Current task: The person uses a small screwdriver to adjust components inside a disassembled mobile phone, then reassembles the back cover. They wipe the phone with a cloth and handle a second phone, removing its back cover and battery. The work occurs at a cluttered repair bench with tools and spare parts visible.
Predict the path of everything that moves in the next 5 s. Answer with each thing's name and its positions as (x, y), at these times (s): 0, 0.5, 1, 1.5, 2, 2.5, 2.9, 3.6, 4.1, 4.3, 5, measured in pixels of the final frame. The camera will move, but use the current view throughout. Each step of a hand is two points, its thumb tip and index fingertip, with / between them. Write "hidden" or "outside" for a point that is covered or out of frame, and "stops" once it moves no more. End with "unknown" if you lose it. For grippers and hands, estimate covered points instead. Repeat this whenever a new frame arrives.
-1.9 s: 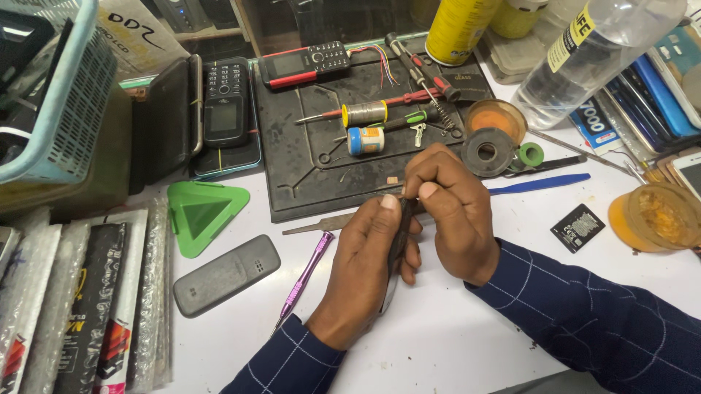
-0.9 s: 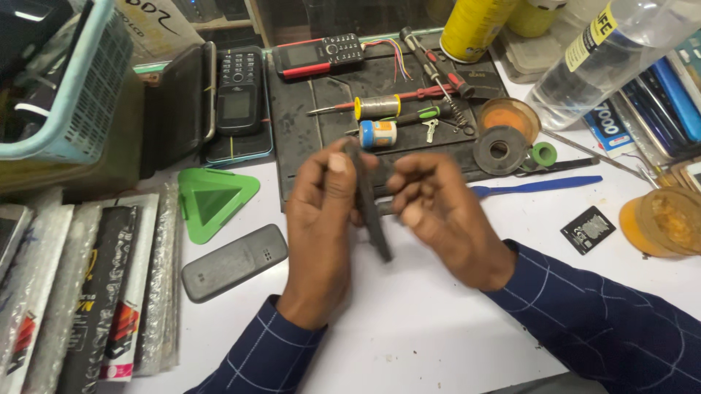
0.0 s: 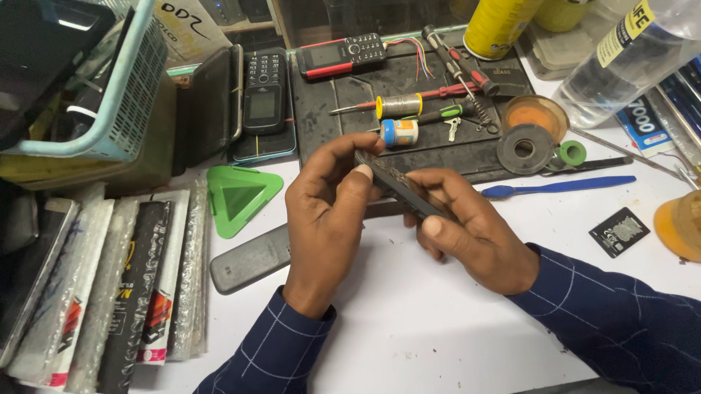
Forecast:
black keypad phone without back cover: (405, 194) (394, 199) (403, 195) (406, 183) (405, 223) (431, 237) (432, 237) (443, 245) (438, 264) (438, 252) (447, 268)
left hand: (362, 171)/(374, 139) (364, 180)/(370, 155) (399, 201)/(381, 142) (402, 195)/(380, 117) (394, 178)/(424, 188) (425, 192)/(449, 226) (427, 188)/(451, 226) (442, 197)/(465, 233) (431, 197)/(459, 240) (447, 219)/(472, 218) (448, 232)/(468, 245)
right hand: (430, 224)/(406, 182) (418, 234)/(401, 193) (416, 228)/(398, 201) (429, 219)/(404, 191) (482, 185)/(465, 163) (468, 193)/(462, 175) (468, 196)/(464, 178) (468, 181)/(459, 190) (460, 186)/(459, 200) (478, 160)/(476, 186) (492, 187)/(478, 210)

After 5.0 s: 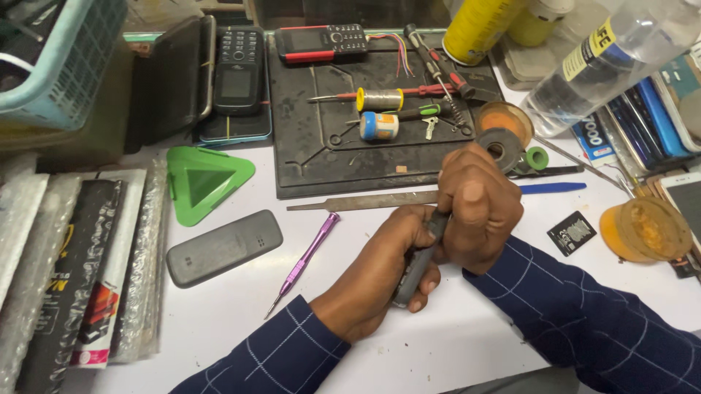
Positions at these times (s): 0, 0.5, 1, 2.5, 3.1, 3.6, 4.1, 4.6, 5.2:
black keypad phone without back cover: (419, 260) (418, 261) (423, 265) (414, 239) (425, 242) (419, 250) (365, 192) (383, 187) (398, 188)
left hand: (422, 226)/(439, 239) (422, 213)/(429, 248) (420, 218)/(438, 258) (417, 197)/(440, 205) (417, 203)/(441, 228) (395, 188)/(435, 225) (309, 147)/(368, 133) (331, 147)/(345, 123) (349, 155)/(360, 136)
right hand: (469, 182)/(451, 205) (454, 204)/(441, 211) (454, 211)/(445, 224) (472, 173)/(446, 183) (447, 168)/(433, 202) (469, 157)/(444, 186) (385, 239)/(390, 194) (393, 229)/(416, 203) (403, 217)/(423, 196)

